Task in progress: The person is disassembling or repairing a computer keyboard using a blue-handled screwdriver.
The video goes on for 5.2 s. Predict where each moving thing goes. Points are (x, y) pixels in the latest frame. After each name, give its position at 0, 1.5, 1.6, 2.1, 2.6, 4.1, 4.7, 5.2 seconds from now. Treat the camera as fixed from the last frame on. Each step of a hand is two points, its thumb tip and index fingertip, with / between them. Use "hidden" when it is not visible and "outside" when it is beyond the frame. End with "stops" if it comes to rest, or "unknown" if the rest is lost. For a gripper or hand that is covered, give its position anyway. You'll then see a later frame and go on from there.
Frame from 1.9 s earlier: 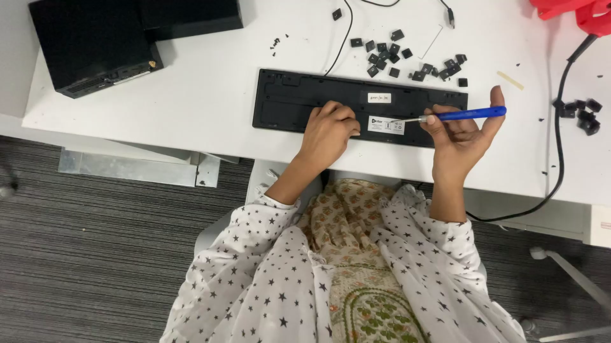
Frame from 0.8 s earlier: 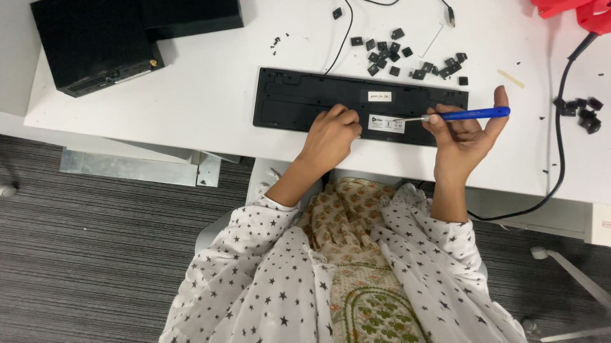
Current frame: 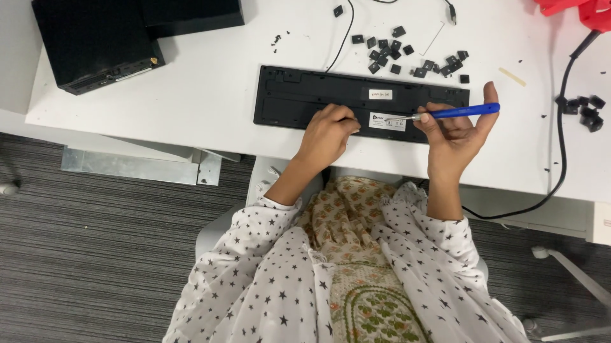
blue-handled screwdriver: (445, 113) (383, 90) (384, 89) (382, 91) (383, 103) (379, 111) stops
right hand: (422, 113)/(487, 91) (365, 100)/(407, 57) (366, 100)/(408, 58) (364, 102)/(405, 58) (368, 112)/(400, 70) (365, 117)/(390, 80) (367, 118)/(388, 79) (375, 120)/(381, 80)

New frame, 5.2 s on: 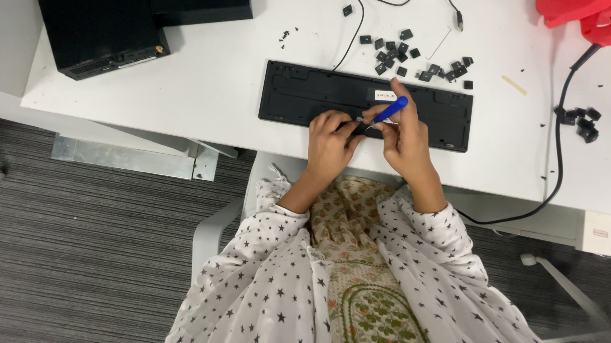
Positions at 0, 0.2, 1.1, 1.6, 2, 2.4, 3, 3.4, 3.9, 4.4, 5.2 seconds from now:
left hand: (363, 139)/(358, 122) (363, 138)/(356, 122) (363, 138)/(356, 123) (363, 137)/(357, 122) (363, 136)/(356, 121) (362, 137)/(357, 122) (407, 121)/(409, 89) (395, 105)/(411, 88) (401, 111)/(417, 95) (401, 111)/(417, 99) (402, 109)/(418, 93)
right hand: (383, 121)/(393, 80) (384, 118)/(394, 81) (376, 116)/(394, 92) (378, 116)/(396, 97) (372, 116)/(390, 105) (368, 116)/(381, 110) (375, 113)/(386, 111) (377, 126)/(377, 116) stops

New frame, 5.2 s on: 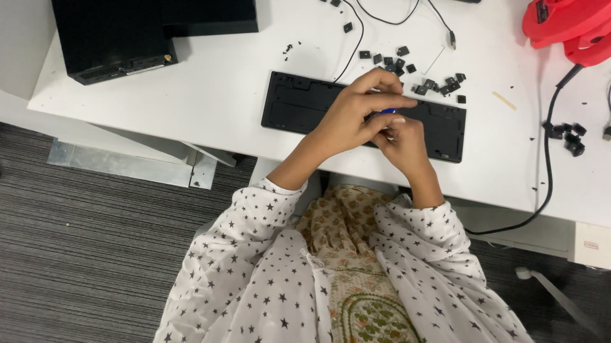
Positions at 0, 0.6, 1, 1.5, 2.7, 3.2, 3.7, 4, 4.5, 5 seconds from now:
left hand: (399, 119)/(415, 104) (385, 109)/(409, 100) (388, 109)/(408, 100) (391, 111)/(405, 100) (394, 114)/(406, 106) (400, 118)/(405, 103) (396, 123)/(398, 110) (400, 124)/(404, 113) (396, 125)/(404, 115) (392, 123)/(403, 110)
right hand: (374, 132)/(375, 125) (374, 127)/(375, 123) (375, 127)/(376, 121) (377, 126)/(380, 120) (373, 127)/(378, 113) (380, 124)/(381, 114) (375, 125)/(378, 110) (380, 130)/(376, 122) stops

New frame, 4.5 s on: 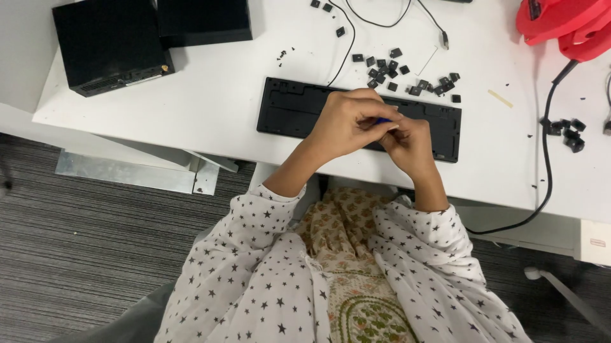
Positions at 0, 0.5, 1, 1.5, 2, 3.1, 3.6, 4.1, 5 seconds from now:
left hand: (392, 125)/(400, 116) (389, 124)/(399, 111) (391, 127)/(391, 110) (389, 125)/(392, 111) (382, 122)/(391, 113) (380, 128)/(398, 116) (378, 131)/(398, 122) (361, 154)/(365, 80) (345, 153)/(337, 85)

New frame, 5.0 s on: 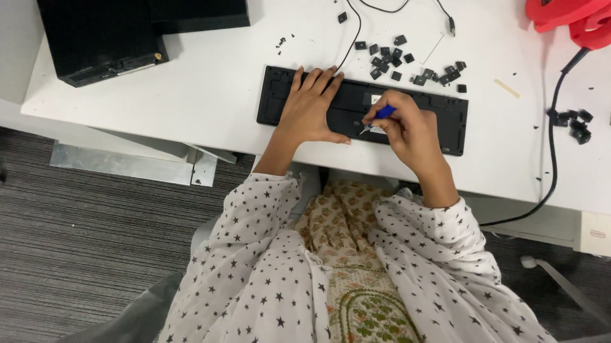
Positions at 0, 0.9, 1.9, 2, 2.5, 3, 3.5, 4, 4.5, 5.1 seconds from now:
blue-handled screwdriver: (379, 117) (374, 121) (376, 121) (377, 120) (406, 114) (471, 112) (488, 122) (495, 126) (471, 125) (475, 128)
tiny black screw: (279, 52) (279, 52) (279, 52) (279, 52) (279, 52) (279, 52) (279, 52) (279, 52) (281, 65) hidden
left hand: (345, 147)/(337, 76) (345, 144)/(336, 74) (346, 146)/(337, 76) (347, 147)/(336, 76) (346, 144)/(337, 75) (347, 146)/(339, 75) (347, 133)/(329, 69) (259, 69)/(262, 67) (280, 66)/(275, 65) (276, 61)/(273, 63)
right hand: (374, 117)/(379, 103) (366, 116)/(372, 106) (375, 115)/(378, 103) (376, 112)/(382, 101) (409, 105)/(431, 81) (508, 104)/(509, 106) (525, 118)/(523, 120) (531, 125)/(520, 126) (506, 123)/(498, 124) (510, 124)/(503, 126)

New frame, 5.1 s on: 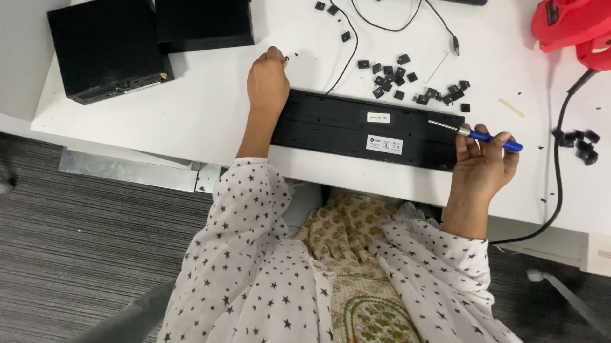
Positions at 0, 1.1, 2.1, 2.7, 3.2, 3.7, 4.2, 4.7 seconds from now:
blue-handled screwdriver: (475, 135) (520, 150) stops
left hand: (281, 65)/(278, 67) (355, 105)/(356, 99) (412, 123)/(411, 125) (409, 114)/(416, 113) (416, 117)/(412, 120) (412, 125)/(410, 130) (415, 126)/(411, 124) (417, 126)/(414, 124)
right hand: (510, 133)/(504, 134) (556, 153)/(547, 153) (553, 156)/(550, 157) stops

